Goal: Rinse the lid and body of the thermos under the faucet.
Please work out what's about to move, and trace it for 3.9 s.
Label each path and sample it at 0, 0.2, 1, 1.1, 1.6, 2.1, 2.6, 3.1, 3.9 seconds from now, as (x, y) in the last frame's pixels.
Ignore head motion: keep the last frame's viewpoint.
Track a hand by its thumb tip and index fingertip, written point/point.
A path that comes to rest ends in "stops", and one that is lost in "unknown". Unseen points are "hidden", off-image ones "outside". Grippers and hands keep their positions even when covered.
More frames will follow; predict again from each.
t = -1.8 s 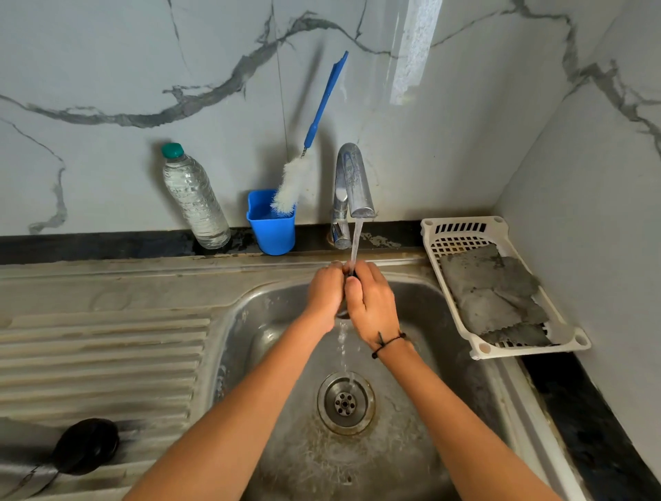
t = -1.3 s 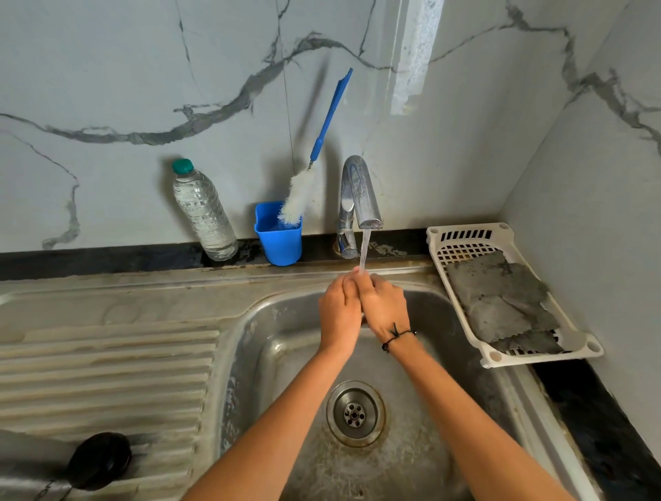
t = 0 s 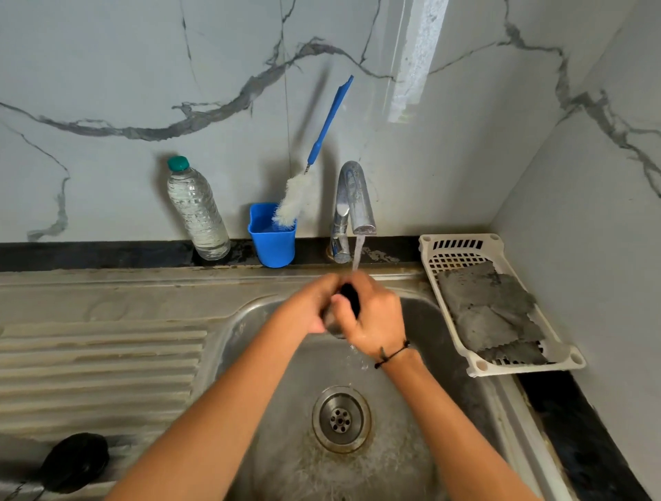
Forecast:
steel thermos cup lid: (341, 308) (346, 296) (339, 286) (334, 290) (345, 293) (338, 288) (337, 290) (339, 319) (338, 301)
left hand: (352, 285)/(357, 295) (355, 270)/(365, 281) (326, 272)/(337, 281) (327, 271)/(336, 280) (342, 273)/(350, 284) (321, 269)/(333, 287) (331, 282)/(345, 295) (345, 297)/(350, 328) (330, 289)/(343, 298)
right hand: (336, 291)/(341, 287) (353, 279)/(350, 272) (318, 294)/(320, 303) (322, 311)/(326, 315) (327, 307)/(326, 314) (333, 293)/(327, 322) (328, 292)/(322, 306) (342, 345)/(339, 330) (328, 309)/(327, 313)

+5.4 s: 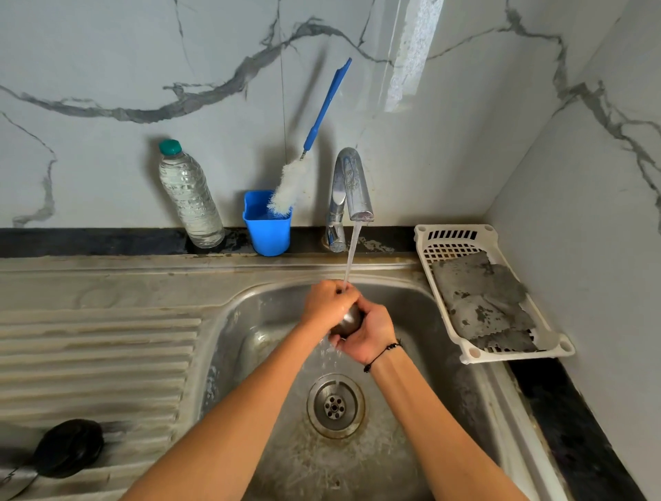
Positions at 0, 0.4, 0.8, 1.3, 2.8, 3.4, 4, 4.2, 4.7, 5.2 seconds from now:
steel thermos cup lid: (348, 319) (336, 295) (336, 285) (333, 309) (286, 362) outside outside outside outside outside
black thermos stopper: (69, 448) (69, 448) (69, 448) (69, 448) (69, 448) (69, 448) (69, 448) (69, 448) (67, 446) (104, 409)
left hand: (353, 294)/(361, 296) (330, 274)/(342, 273) (325, 276)/(332, 282) (338, 292)/(349, 306) (301, 369)/(265, 322) outside/(92, 477) outside outside outside (68, 455)/(52, 411)
right hand: (351, 298)/(338, 293) (347, 284)/(329, 284) (328, 289)/(327, 312) (338, 343)/(335, 326) (288, 391)/(285, 340) outside/(111, 483) outside outside (41, 479)/(61, 406) (83, 445)/(93, 389)

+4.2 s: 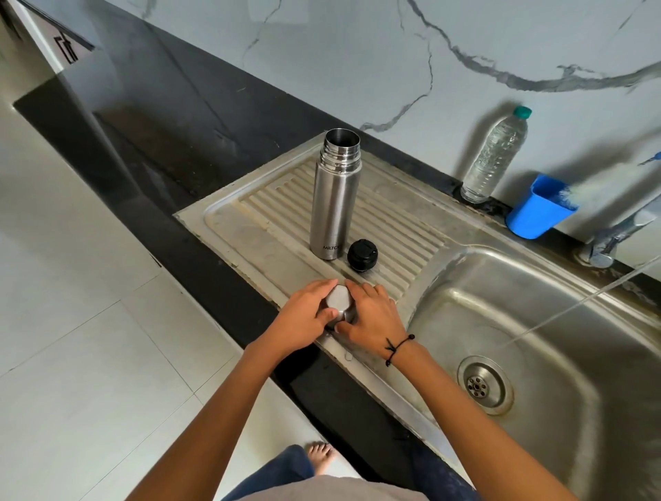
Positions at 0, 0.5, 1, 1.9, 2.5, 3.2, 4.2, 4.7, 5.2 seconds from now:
black thermos stopper: (362, 255) (362, 253) (394, 247) (599, 308) (588, 288) (600, 301) (592, 297) (581, 303) (583, 308)
left hand: (335, 308)/(335, 274) (350, 270)/(353, 242) (384, 253)/(382, 228) (609, 284)/(612, 291) (620, 284)/(616, 291) (618, 282)/(629, 278) (617, 290)/(606, 289) (601, 277)/(618, 285) (596, 280)/(607, 290)
right hand: (334, 318)/(345, 274) (356, 257)/(375, 231) (380, 256)/(396, 233) (585, 298)/(608, 280) (620, 294)/(599, 282) (630, 293)/(613, 277) (603, 300)/(600, 302) (597, 290)/(587, 283) (593, 295)/(580, 289)

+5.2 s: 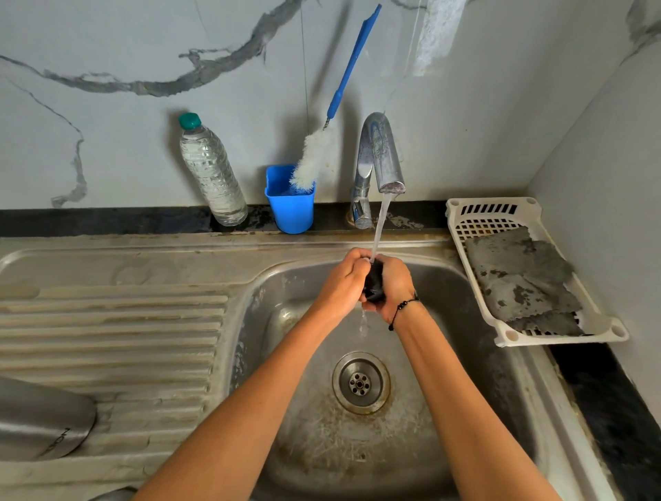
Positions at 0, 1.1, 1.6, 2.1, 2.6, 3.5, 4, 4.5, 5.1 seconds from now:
black thermos stopper: (374, 281) (361, 270) (360, 267) (369, 274) (363, 273) (375, 274) (380, 273) (379, 267) (373, 290)
left hand: (363, 256)/(377, 257) (364, 250)/(360, 257) (354, 257)/(359, 271) (355, 246)/(368, 264) (347, 263)/(364, 270) (357, 265)/(371, 268) (343, 276)/(361, 288) (345, 274)/(363, 285) (343, 284)/(360, 293)
right hand: (373, 264)/(359, 268) (364, 255)/(352, 268) (347, 269)/(375, 260) (376, 248)/(372, 279) (348, 273)/(367, 259) (374, 291)/(371, 256) (371, 286)/(377, 256) (372, 278)/(379, 251) (372, 300)/(374, 275)

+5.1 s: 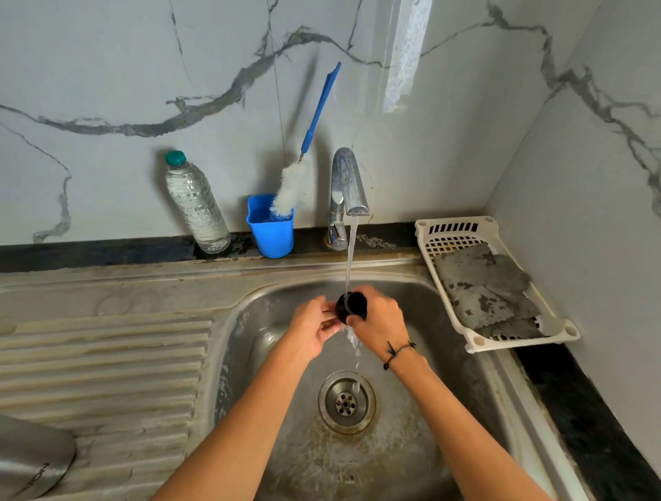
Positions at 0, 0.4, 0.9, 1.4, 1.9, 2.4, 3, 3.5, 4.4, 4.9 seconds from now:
black thermos stopper: (351, 307) (349, 306) (348, 301) (334, 302) (356, 299) (344, 316) (343, 316) (334, 317) (196, 417) outside
left hand: (324, 303)/(340, 310) (325, 303)/(339, 308) (359, 301)/(355, 275) (324, 289)/(326, 297) (324, 298)/(345, 310) (320, 305)/(335, 313) (320, 309)/(333, 316) (323, 309)/(325, 310) (180, 433)/(174, 393) outside
right hand: (351, 315)/(352, 292) (347, 313)/(353, 291) (343, 308)/(337, 316) (330, 305)/(335, 295) (348, 310)/(359, 286) (339, 324)/(348, 302) (339, 319)/(351, 300) (333, 331)/(344, 316) (180, 451)/(182, 405) outside

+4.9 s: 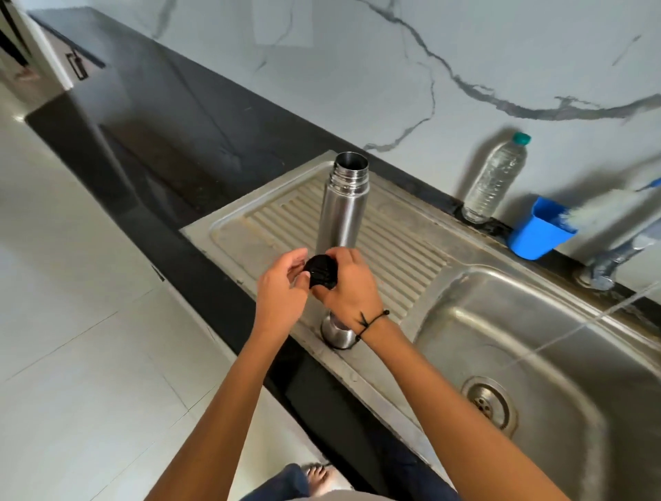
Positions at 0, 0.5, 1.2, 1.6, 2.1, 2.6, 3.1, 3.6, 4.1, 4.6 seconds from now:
black thermos stopper: (321, 272) (301, 281) (302, 285) (302, 285) (302, 285) (302, 285) (302, 285) (302, 285) hidden hidden
steel thermos body: (343, 212) (343, 212) (343, 212) (345, 213) (499, 243) (610, 366) (582, 346) (581, 353) (614, 357) (601, 337)
left hand: (303, 272)/(306, 248) (286, 283)/(293, 268) (291, 258)/(297, 240) (330, 223)/(329, 200) (472, 241)/(477, 212) (632, 334)/(616, 315) (649, 271)/(635, 292) (649, 312)/(609, 281) outside outside
right hand: (312, 283)/(326, 253) (301, 287)/(308, 266) (336, 247)/(367, 218) (335, 231)/(363, 201) (494, 235)/(534, 212) (619, 340)/(647, 342) (596, 322)/(601, 314) (576, 314)/(608, 314) (626, 325)/(605, 312) (575, 315)/(621, 313)

